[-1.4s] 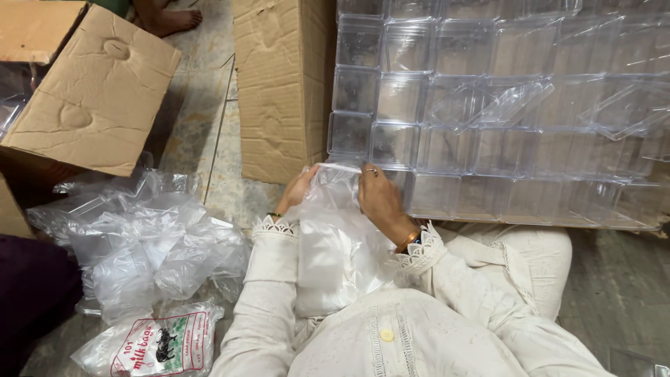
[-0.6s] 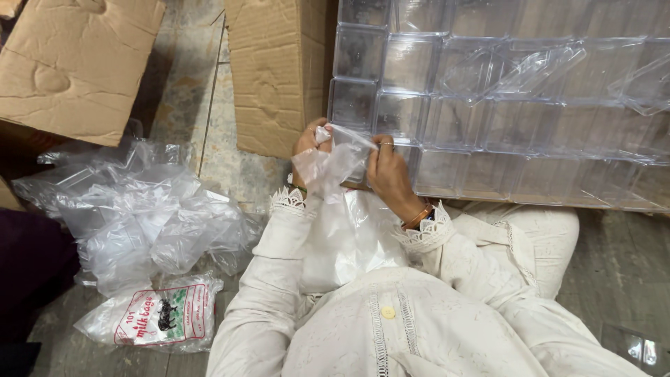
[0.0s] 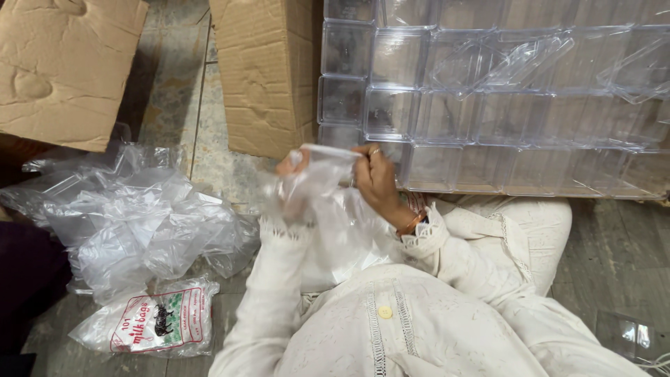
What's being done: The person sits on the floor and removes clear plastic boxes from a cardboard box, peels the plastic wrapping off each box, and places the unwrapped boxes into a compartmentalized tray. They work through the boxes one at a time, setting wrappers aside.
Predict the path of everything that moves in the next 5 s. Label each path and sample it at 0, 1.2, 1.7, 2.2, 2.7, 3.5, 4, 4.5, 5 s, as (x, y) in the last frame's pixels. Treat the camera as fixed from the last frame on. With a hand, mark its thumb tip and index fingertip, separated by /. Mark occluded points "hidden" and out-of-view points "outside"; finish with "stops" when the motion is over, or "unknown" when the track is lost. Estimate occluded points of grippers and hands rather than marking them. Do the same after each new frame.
thin clear plastic bag: (319, 188) (311, 252) (311, 240) (319, 195) (387, 171) (379, 181) (383, 182) (369, 206) (239, 180)
clear plastic box: (329, 171) (307, 219) (315, 213) (315, 178) (385, 146) (382, 160) (386, 164) (382, 180) (237, 168)
left hand: (308, 163)/(313, 165) (293, 204)/(304, 207) (302, 208)/(308, 202) (305, 186)/(300, 174) (383, 190)/(356, 121) (392, 195)/(377, 120) (396, 198)/(379, 127) (366, 163)/(387, 166) (231, 178)/(245, 181)
right hand: (362, 157)/(357, 154) (333, 195)/(341, 198) (347, 204)/(356, 211) (326, 195)/(328, 158) (420, 144)/(403, 135) (402, 202)/(408, 138) (393, 206)/(403, 148) (389, 217)/(386, 160) (360, 210)/(364, 160)

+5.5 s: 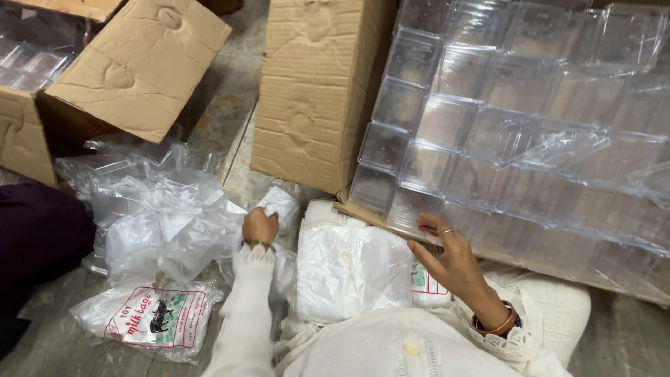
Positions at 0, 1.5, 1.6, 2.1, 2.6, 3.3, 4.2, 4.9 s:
thin clear plastic bag: (278, 264) (432, 258) (436, 262) (415, 279) (392, 216) (451, 60) (334, 244) (336, 250)
clear plastic box: hidden hidden hidden hidden hidden (464, 16) (332, 211) (329, 216)
left hand: (280, 212)/(270, 214) (457, 229)/(446, 232) (455, 229)/(443, 236) (394, 231)/(398, 244) (396, 157)/(397, 157) (452, 10)/(437, 13) (324, 206)/(331, 205) (329, 225)/(333, 220)
right hand: (411, 245)/(420, 217) (471, 232)/(466, 230) (474, 232)/(470, 226) (471, 249)/(470, 251) (443, 181)/(446, 188) outside (369, 195)/(369, 197) (345, 224)/(349, 197)

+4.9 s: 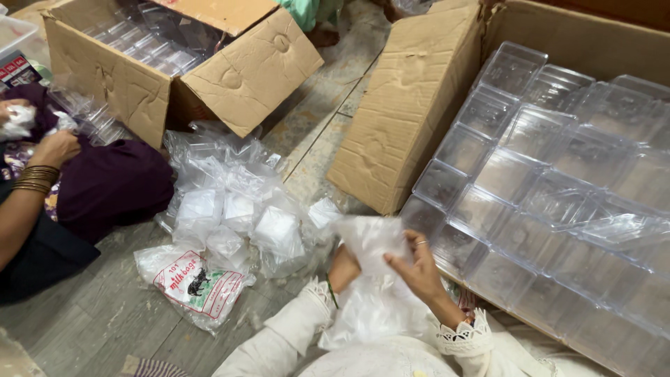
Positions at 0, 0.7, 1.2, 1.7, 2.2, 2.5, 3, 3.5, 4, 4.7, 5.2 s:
thin clear plastic bag: (372, 278) (394, 285) (372, 293) (363, 281) (342, 276) (339, 273) (287, 249) (290, 235) stops
clear plastic box: (374, 243) (399, 264) (379, 279) (368, 267) (350, 258) (349, 254) (289, 247) (290, 233) stops
thin clear plastic bag: hidden hidden hidden hidden hidden hidden hidden (292, 309) (391, 299) (419, 281) (416, 319)
clear plastic box: hidden hidden hidden hidden hidden hidden hidden hidden hidden (451, 220) (455, 266)
left hand: (370, 252)/(374, 249) (399, 269)/(403, 240) (379, 268)/(391, 260) (374, 283)/(359, 265) (361, 271)/(350, 233) (352, 263)/(345, 247) (292, 257)/(296, 267) (301, 243)/(303, 248) (420, 262)/(422, 269) (440, 241)/(441, 178) (435, 278)/(440, 236)
right hand: (389, 254)/(397, 230) (408, 294)/(421, 256) (387, 313)/(405, 269) (375, 293)/(392, 246) (360, 286)/(361, 251) (354, 278)/(362, 244) (327, 276)/(328, 255) (392, 257)/(393, 248) (513, 146)/(545, 103) (459, 238)/(472, 213) (480, 282)/(485, 255)

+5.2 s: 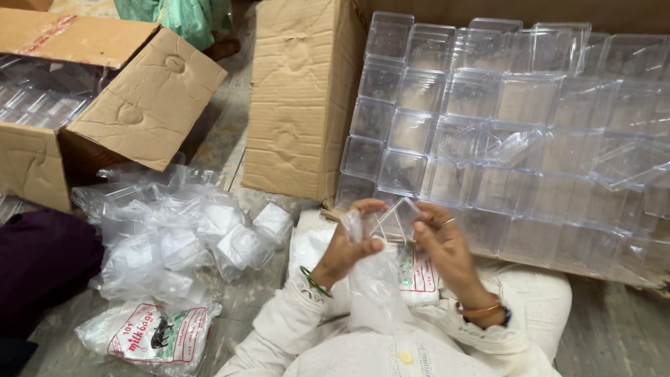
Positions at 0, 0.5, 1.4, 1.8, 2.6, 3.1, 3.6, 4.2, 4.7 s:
thin clear plastic bag: (372, 283) (375, 292) (360, 300) (360, 293) (355, 240) (357, 248) (358, 256) (324, 284) (344, 234)
clear plastic box: (394, 224) (383, 238) (369, 268) (361, 248) (356, 197) stops
left hand: (376, 240)/(374, 201) (389, 256)/(382, 211) (367, 254)/(375, 234) (374, 267)/(357, 215) (312, 185)/(337, 175) (328, 193)/(348, 193) (358, 218)/(355, 217) (305, 226)/(312, 236) (338, 174)/(336, 193)
right hand: (421, 231)/(420, 206) (393, 270)/(405, 223) (389, 306)/(386, 250) (372, 281)/(374, 233) (362, 198)/(363, 172) (361, 229)/(370, 205) (383, 211)/(379, 210) (374, 237)/(373, 235) (371, 190)/(375, 194)

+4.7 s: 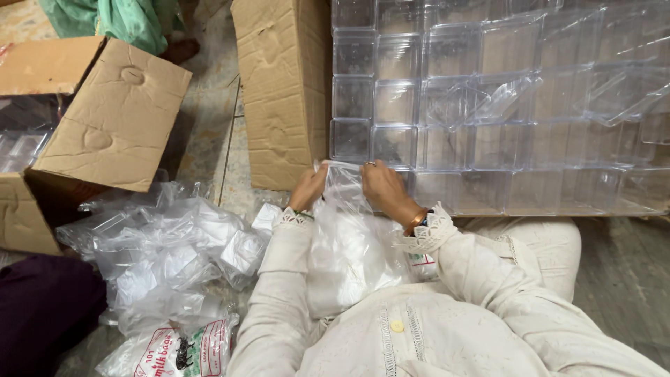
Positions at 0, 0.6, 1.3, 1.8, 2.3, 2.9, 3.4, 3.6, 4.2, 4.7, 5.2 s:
thin clear plastic bag: (343, 220) (314, 267) (333, 299) (266, 323) hidden hidden hidden (272, 295) stops
clear plastic box: (347, 178) (326, 234) (343, 287) (273, 311) hidden hidden hidden (273, 293) stops
thin clear plastic bag: hidden hidden hidden hidden (331, 241) (323, 239) (328, 251) (350, 266) (362, 264) (347, 285) (366, 282)
clear plastic box: hidden hidden hidden hidden (431, 181) (418, 188) (370, 196) (366, 201) (369, 207) (361, 240) (378, 233)
left hand: (326, 160)/(328, 179) (304, 242)/(300, 221) (317, 273)/(323, 270) (271, 307)/(258, 306) (333, 185)/(331, 184) (332, 172)/(322, 180) (339, 184)/(320, 190) (342, 202)/(343, 201) (372, 231)/(354, 178) (349, 235)/(347, 213) (388, 261)/(365, 204)
right hand: (362, 170)/(368, 173) (352, 214)/(347, 208) (344, 242)/(346, 242) (358, 198)/(347, 186) (426, 191)/(437, 164) (404, 208)/(416, 168) (368, 217)/(383, 169) (356, 225)/(369, 175) (376, 239)/(382, 184) (365, 287)/(366, 223) (380, 265)/(382, 217)

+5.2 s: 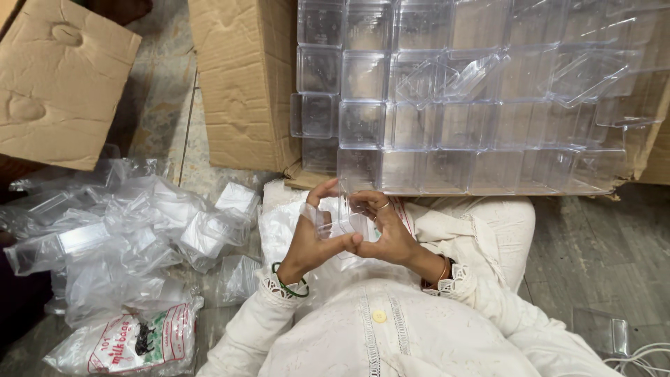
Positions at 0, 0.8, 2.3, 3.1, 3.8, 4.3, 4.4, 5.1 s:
thin clear plastic bag: (333, 262) (306, 265) (313, 259) (352, 237) (332, 259) (345, 254) (347, 254) (331, 256)
clear plastic box: (347, 213) (402, 174) (402, 174) hidden hidden hidden hidden hidden
clear plastic box: hidden hidden hidden (377, 184) (359, 210) (351, 199) (348, 199) (346, 217)
left hand: (355, 240)/(333, 183) (300, 202)/(312, 206) (286, 194)/(313, 176) (355, 197)/(347, 151) (339, 190)/(357, 175) (368, 225)/(335, 163) (362, 219)/(331, 168) (356, 228)/(339, 194)
right hand: (348, 244)/(350, 196) (349, 76)/(359, 56) (434, 94)/(421, 83) (373, 211)/(388, 170) (368, 254)/(365, 189) (367, 229)/(362, 181) (363, 231)/(357, 188) (357, 250)/(357, 207)

